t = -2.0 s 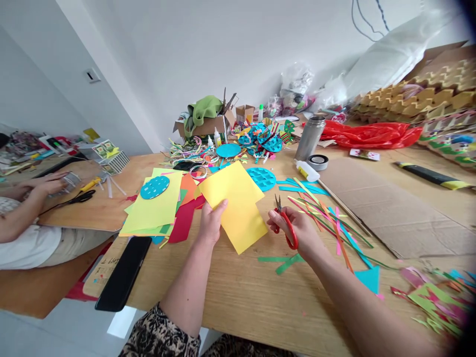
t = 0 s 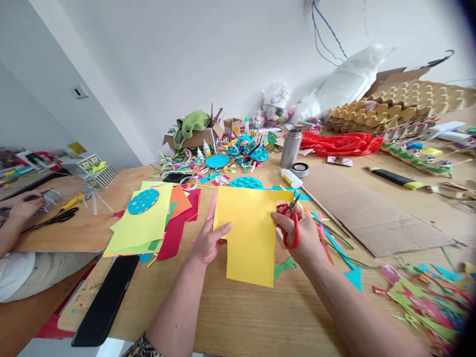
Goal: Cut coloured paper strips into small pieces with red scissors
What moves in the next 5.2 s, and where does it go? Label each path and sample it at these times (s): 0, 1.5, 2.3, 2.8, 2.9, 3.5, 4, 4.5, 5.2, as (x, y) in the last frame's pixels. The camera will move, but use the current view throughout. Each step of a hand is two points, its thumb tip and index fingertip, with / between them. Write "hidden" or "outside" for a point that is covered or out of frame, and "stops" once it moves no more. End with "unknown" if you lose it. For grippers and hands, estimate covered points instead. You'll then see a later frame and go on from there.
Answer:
yellow paper sheet: (251, 232) (203, 201) (208, 204) (211, 207) (212, 208) (224, 212) (233, 218) (234, 218) (227, 216)
red-handled scissors: (290, 218) (262, 242) (262, 237) (259, 241) (259, 241) (265, 232) (270, 230) stops
left hand: (231, 224)/(233, 209) (201, 207)/(193, 200) (206, 207)/(198, 200) (208, 208)/(202, 201) (208, 208)/(203, 201) (211, 209)/(211, 204) (218, 212)/(220, 207) (224, 216)/(222, 205) (180, 208)/(212, 198)
right hand: (273, 215)/(277, 211) (244, 235)/(259, 249) (247, 230)/(259, 242) (247, 232)/(253, 246) (247, 231)/(252, 247) (247, 230)/(254, 235) (253, 231)/(261, 234) (256, 228)/(262, 228) (255, 234)/(265, 228)

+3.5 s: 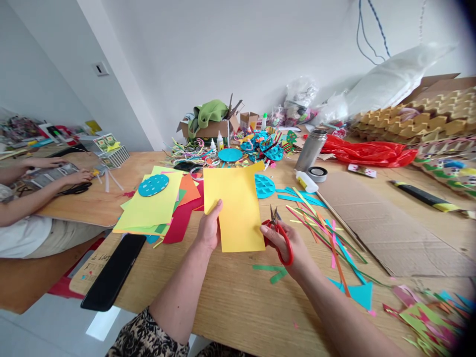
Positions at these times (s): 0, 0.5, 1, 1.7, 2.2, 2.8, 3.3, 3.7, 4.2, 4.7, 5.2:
yellow paper sheet: (236, 206) (244, 213) (246, 214) (239, 210) (244, 239) (246, 245) (244, 230) (253, 221) (245, 206) (252, 232) (249, 236)
red-handled scissors: (277, 232) (283, 231) (284, 229) (283, 229) (295, 233) (299, 227) (305, 219) (306, 224) (303, 225) (321, 214) (313, 222)
left hand: (223, 201)/(223, 196) (230, 205)/(232, 200) (236, 210)/(234, 198) (194, 196)/(225, 190) (194, 195)/(225, 199) (226, 214)/(230, 213) unknown
right hand: (259, 227)/(264, 233) (265, 229)/(272, 233) (268, 226)/(274, 227) (266, 232)/(277, 228) (278, 239)/(282, 236) (280, 230)/(280, 228) (285, 220)/(281, 214) (285, 217)/(287, 212) (284, 217)/(292, 217) (319, 199)/(304, 212) (295, 223)/(299, 224)

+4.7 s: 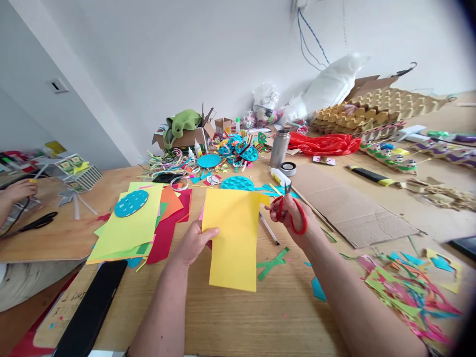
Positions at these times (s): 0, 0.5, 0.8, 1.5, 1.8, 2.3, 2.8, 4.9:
yellow paper sheet: (233, 234) (231, 239) (226, 209) (211, 210) (213, 207) (199, 210) (187, 210) hidden
red-handled scissors: (289, 206) (284, 214) (277, 215) (256, 232) (258, 230) (252, 236) (248, 245) (248, 248)
left hand: (222, 230)/(224, 224) (210, 225)/(220, 221) (241, 238)/(243, 215) (223, 216)/(225, 204) (219, 214)/(222, 207) (215, 214)/(216, 204) (206, 215)/(206, 205) unknown
right hand: (285, 194)/(276, 206) (269, 218)/(273, 219) (261, 212)/(267, 219) (238, 236)/(249, 226) (241, 231)/(253, 225) (238, 230)/(241, 236) (232, 234)/(242, 255) (229, 237)/(244, 252)

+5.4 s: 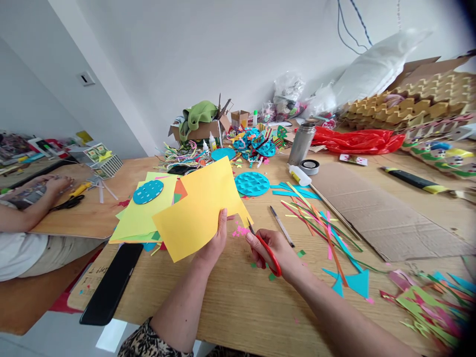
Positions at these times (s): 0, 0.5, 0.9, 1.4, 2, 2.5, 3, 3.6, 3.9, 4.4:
yellow paper sheet: (200, 207) (199, 207) (204, 204) (203, 204) (209, 204) (210, 204) (212, 204) (213, 204) (216, 203) (217, 204)
left hand: (227, 217)/(231, 212) (226, 215)/(232, 211) (226, 213)/(232, 208) (226, 210)/(236, 211) (229, 212)/(235, 208) (229, 210)/(237, 211) (231, 210)/(239, 213) (231, 210)/(238, 208) stops

